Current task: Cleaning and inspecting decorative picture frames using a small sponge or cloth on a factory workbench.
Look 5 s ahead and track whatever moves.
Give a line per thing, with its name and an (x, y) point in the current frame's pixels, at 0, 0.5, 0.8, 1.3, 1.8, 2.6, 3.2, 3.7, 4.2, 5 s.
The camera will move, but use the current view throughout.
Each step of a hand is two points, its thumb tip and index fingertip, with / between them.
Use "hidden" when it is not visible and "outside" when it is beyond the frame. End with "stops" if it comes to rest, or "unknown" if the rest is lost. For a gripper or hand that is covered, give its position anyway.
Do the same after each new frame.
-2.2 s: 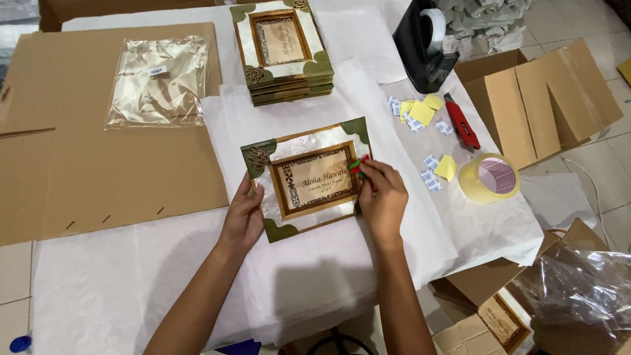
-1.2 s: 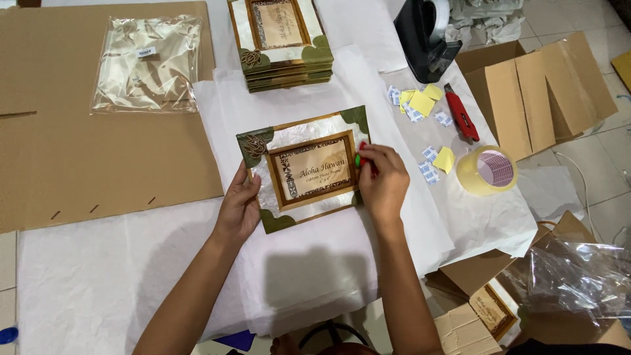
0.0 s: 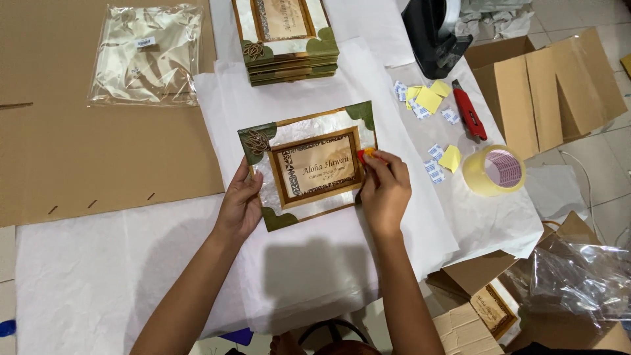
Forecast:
small multicolored cloth: (367, 157) (339, 179) (311, 183) (324, 168) (301, 179) (308, 167) (302, 159) (337, 145) (325, 149) (291, 160)
right hand: (373, 165)/(367, 158) (340, 188)/(331, 187) (310, 195)/(301, 195) (326, 184)/(319, 179) (312, 190)/(299, 187) (291, 199)/(293, 169) (280, 197)/(288, 159) (305, 169)/(325, 140) (292, 178)/(312, 146) (261, 200)/(271, 163)

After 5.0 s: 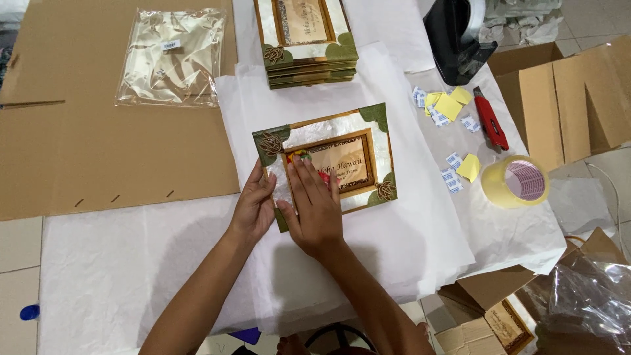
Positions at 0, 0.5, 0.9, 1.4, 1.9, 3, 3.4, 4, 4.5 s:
small multicolored cloth: (308, 164) (315, 190) (312, 187) (307, 162) (327, 181) (343, 176) (363, 170) (308, 183) (362, 167)
right hand: (277, 202)/(288, 166) (290, 225)/(295, 194) (289, 222)/(294, 191) (279, 200)/(290, 163) (308, 219)/(318, 187) (322, 212)/(334, 181) (336, 206)/(357, 177) (280, 228)/(296, 194) (340, 202)/(356, 175)

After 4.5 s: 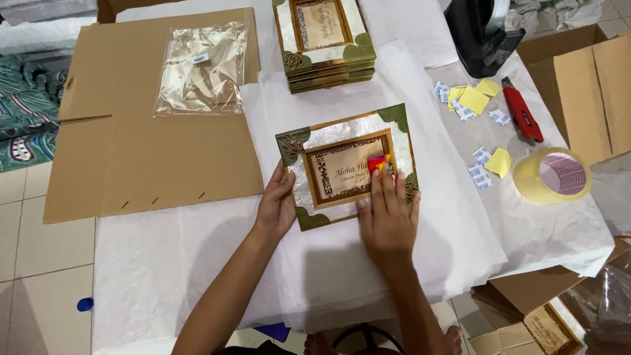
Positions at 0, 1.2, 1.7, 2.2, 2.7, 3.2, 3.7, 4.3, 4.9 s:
small multicolored cloth: (381, 165) (380, 153) (322, 164) (342, 155) (382, 142) (343, 153) (320, 163) (329, 164) (321, 161)
right hand: (359, 201)/(375, 173) (357, 184)/(372, 157) (304, 204)/(308, 170) (326, 182)/(338, 152) (362, 166)/(380, 141) (319, 183)/(336, 153) (315, 182)/(311, 160) (330, 185)/(320, 159) (324, 175)/(316, 159)

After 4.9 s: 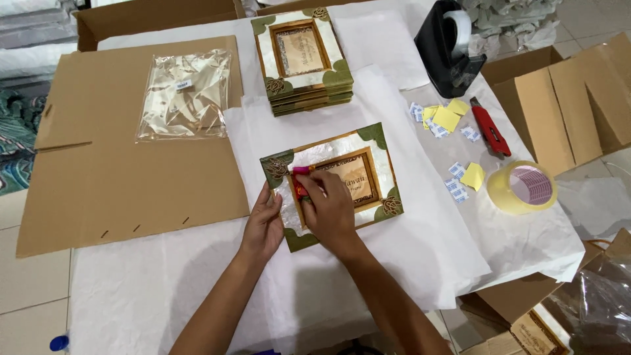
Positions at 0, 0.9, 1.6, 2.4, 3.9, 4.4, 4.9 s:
small multicolored cloth: (302, 179) (333, 173) (359, 164) (310, 181) (303, 193) (361, 176) (305, 191)
right hand: (305, 193)/(297, 178) (337, 185)/(331, 170) (363, 176)/(362, 163) (302, 197)/(305, 184) (309, 197)/(305, 194) (367, 175)/(364, 171) (302, 203)/(298, 196)

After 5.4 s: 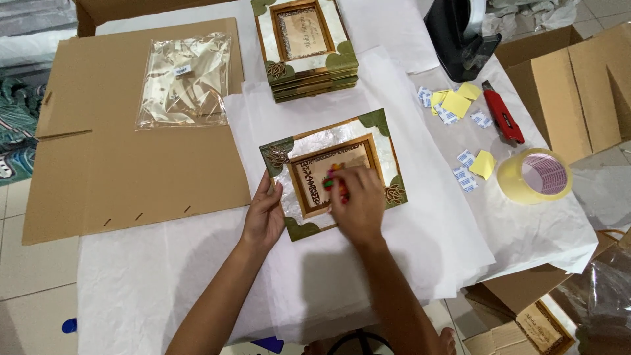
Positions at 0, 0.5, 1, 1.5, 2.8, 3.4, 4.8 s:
small multicolored cloth: (336, 181) (360, 174) (303, 199) (311, 203) (306, 192) (354, 182) (353, 178)
right hand: (336, 181)/(333, 176) (367, 179)/(361, 180) (308, 208)/(300, 203) (316, 201)/(311, 200) (303, 204)/(300, 198) (364, 186)/(356, 184) (366, 185)/(357, 178)

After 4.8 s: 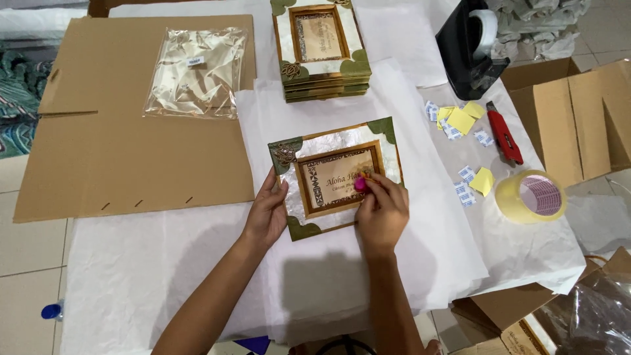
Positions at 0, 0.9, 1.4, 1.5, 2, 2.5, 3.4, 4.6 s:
small multicolored cloth: (362, 182) (360, 187) (361, 168) (359, 163) (312, 172) (312, 179) (313, 195) (316, 171)
right hand: (374, 190)/(367, 182) (370, 195)/(364, 186) (370, 172)/(371, 156) (368, 167)/(369, 151) (313, 179)/(313, 167) (315, 194)/(303, 187) (313, 206)/(305, 196) (326, 171)/(319, 162)

